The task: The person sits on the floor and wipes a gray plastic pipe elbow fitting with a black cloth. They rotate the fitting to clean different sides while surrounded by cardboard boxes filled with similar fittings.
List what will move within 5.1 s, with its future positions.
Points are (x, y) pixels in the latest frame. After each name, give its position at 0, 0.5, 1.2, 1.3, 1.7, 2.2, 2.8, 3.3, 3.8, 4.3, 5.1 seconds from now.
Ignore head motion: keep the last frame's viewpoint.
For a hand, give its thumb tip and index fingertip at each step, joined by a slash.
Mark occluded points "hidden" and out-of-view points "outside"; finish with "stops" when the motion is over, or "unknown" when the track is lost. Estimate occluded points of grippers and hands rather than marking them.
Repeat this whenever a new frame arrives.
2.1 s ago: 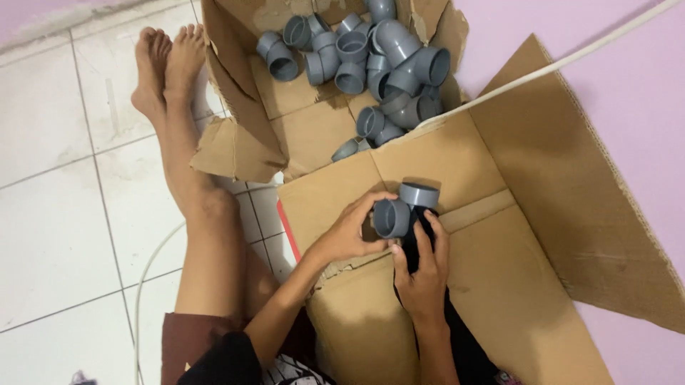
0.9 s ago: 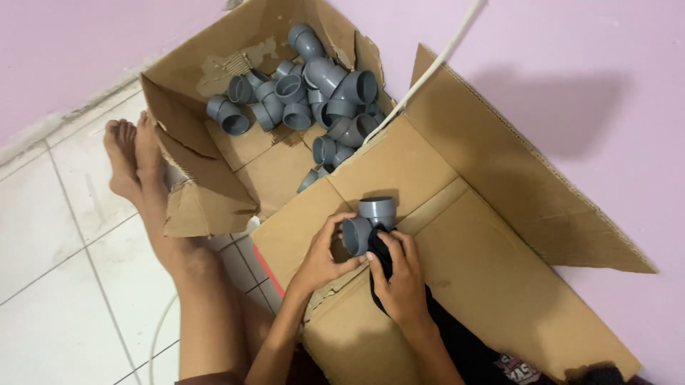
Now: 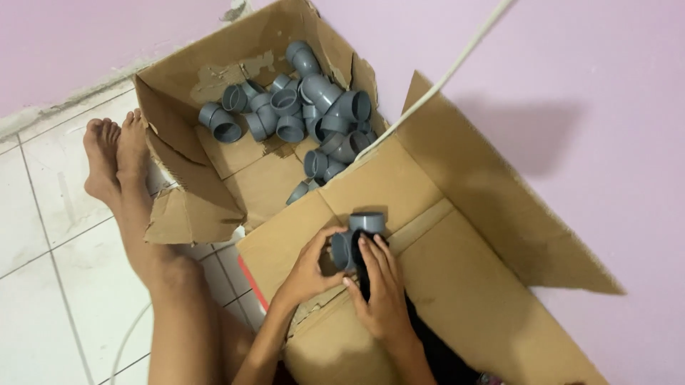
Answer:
gray plastic pipe elbow: (354, 237) (353, 234) (361, 261) (361, 259) (359, 258) (360, 252) (353, 255) (359, 248) stops
black cloth: (368, 274) (366, 267) (379, 299) (378, 297) (378, 300) (383, 288) (375, 267) (372, 261) (363, 262) (368, 265) (378, 261)
left hand: (354, 272)/(347, 230) (347, 268)/(346, 228) (344, 291)/(353, 248) (341, 285)/(355, 246) (354, 268)/(356, 235) (356, 266)/(345, 264) (360, 280)/(353, 227) (368, 281)/(356, 239) (355, 288)/(357, 233) (362, 278)/(356, 238) (361, 272)/(355, 232)
right hand: (346, 277)/(361, 239) (350, 268)/(365, 237) (390, 260)/(398, 236) (386, 259)/(394, 237) (389, 255)/(379, 269) (397, 261)/(398, 246) (361, 270)/(374, 239) (363, 279)/(366, 242) (346, 282)/(350, 249) (354, 274)/(364, 245) (362, 266)/(373, 238)

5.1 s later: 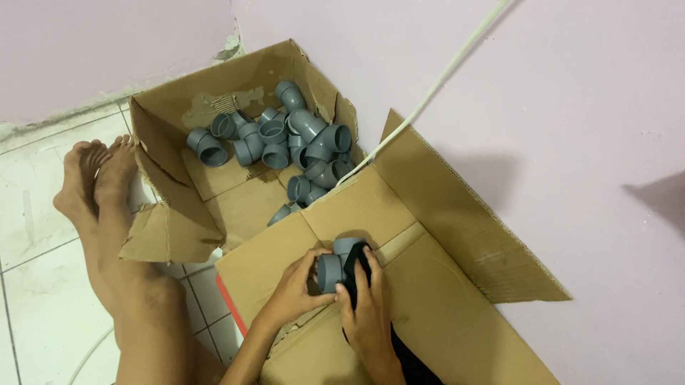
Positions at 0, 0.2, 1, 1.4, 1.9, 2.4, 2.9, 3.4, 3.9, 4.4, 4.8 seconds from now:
black cloth: (356, 280) (347, 277) (342, 286) (342, 289) (347, 289) stops
right hand: (341, 285)/(352, 258) (320, 304)/(324, 276) (326, 300)/(326, 283) (327, 299)/(328, 283) (332, 295)/(334, 276) (344, 286)/(345, 270) (329, 297)/(333, 274) (330, 293)/(337, 269) (334, 290)/(341, 267) (329, 296)/(331, 271) (336, 291)/(342, 266)

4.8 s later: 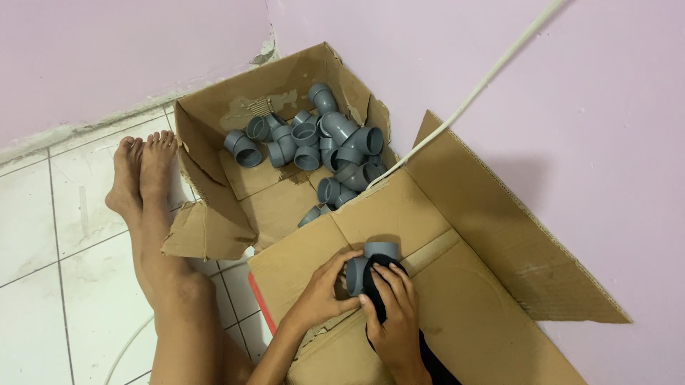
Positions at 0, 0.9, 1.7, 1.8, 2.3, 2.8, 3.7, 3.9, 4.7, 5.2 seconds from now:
gray plastic pipe elbow: (367, 265) (369, 265) (365, 266) (370, 267) (397, 287) (369, 363) (369, 293) (367, 290) (373, 289) (360, 277)
black cloth: (378, 291) (379, 288) (377, 291) (381, 292) (414, 309) (408, 319) (397, 339) (396, 336) (396, 330) (389, 271)
left hand: (365, 297)/(364, 253) (371, 296)/(365, 254) (365, 297)/(362, 258) (367, 300)/(365, 260) (393, 320)/(400, 279) (250, 216)/(261, 148) (369, 322)/(379, 268) (369, 318)/(379, 266) (379, 322)/(381, 270) (372, 297)/(362, 259)
right hand: (365, 296)/(371, 271) (364, 298)/(373, 270) (363, 294)/(369, 271) (368, 295)/(373, 272) (395, 307)/(410, 289) unknown

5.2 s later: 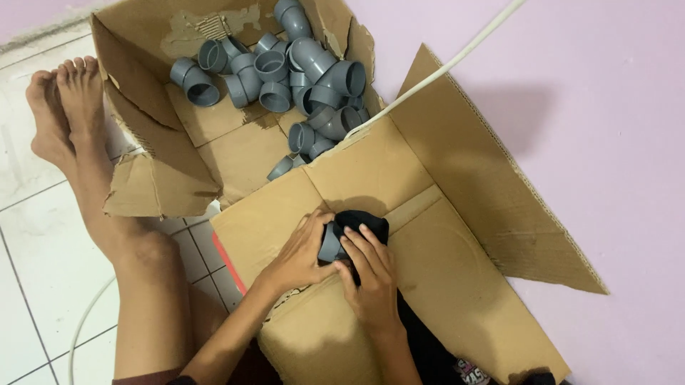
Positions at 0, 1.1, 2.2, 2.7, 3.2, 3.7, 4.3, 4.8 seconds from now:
gray plastic pipe elbow: (335, 241) (339, 232) (348, 233) (344, 231) (349, 232) (350, 252) (347, 245) (341, 239)
black cloth: (365, 237) (369, 258) (370, 275) (369, 253) (373, 277) (380, 293) (371, 294) (370, 251)
left hand: (347, 261)/(337, 221) (348, 261)/(337, 222) (343, 263)/(344, 217) (342, 260)/(345, 218) (344, 261)/(346, 221) (344, 274)/(350, 224) (338, 241)/(330, 230) (345, 257)/(324, 247)
right hand: (340, 258)/(344, 240) (349, 252)/(357, 222) (369, 246)/(371, 226) (352, 255)/(358, 230) (383, 239)/(380, 229) (389, 243)/(389, 245) (377, 246)/(380, 274) (363, 251)/(357, 224)

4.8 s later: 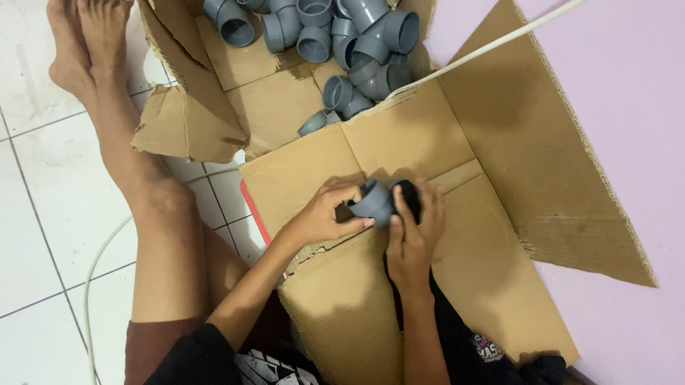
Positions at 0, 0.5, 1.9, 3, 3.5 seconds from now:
gray plastic pipe elbow: (375, 203) (380, 205) (380, 191) (377, 209) (368, 218)
black cloth: (404, 219) (405, 222) (397, 239) (388, 258) (388, 262)
left hand: (376, 222)/(356, 209) (373, 220)/(364, 214) (373, 224)/(364, 193) (372, 227)/(374, 203) (370, 247)/(381, 195)
right hand: (397, 218)/(393, 189) (392, 215)/(388, 202) (394, 213)/(410, 190) (398, 217)/(407, 239) (401, 217)/(409, 244)

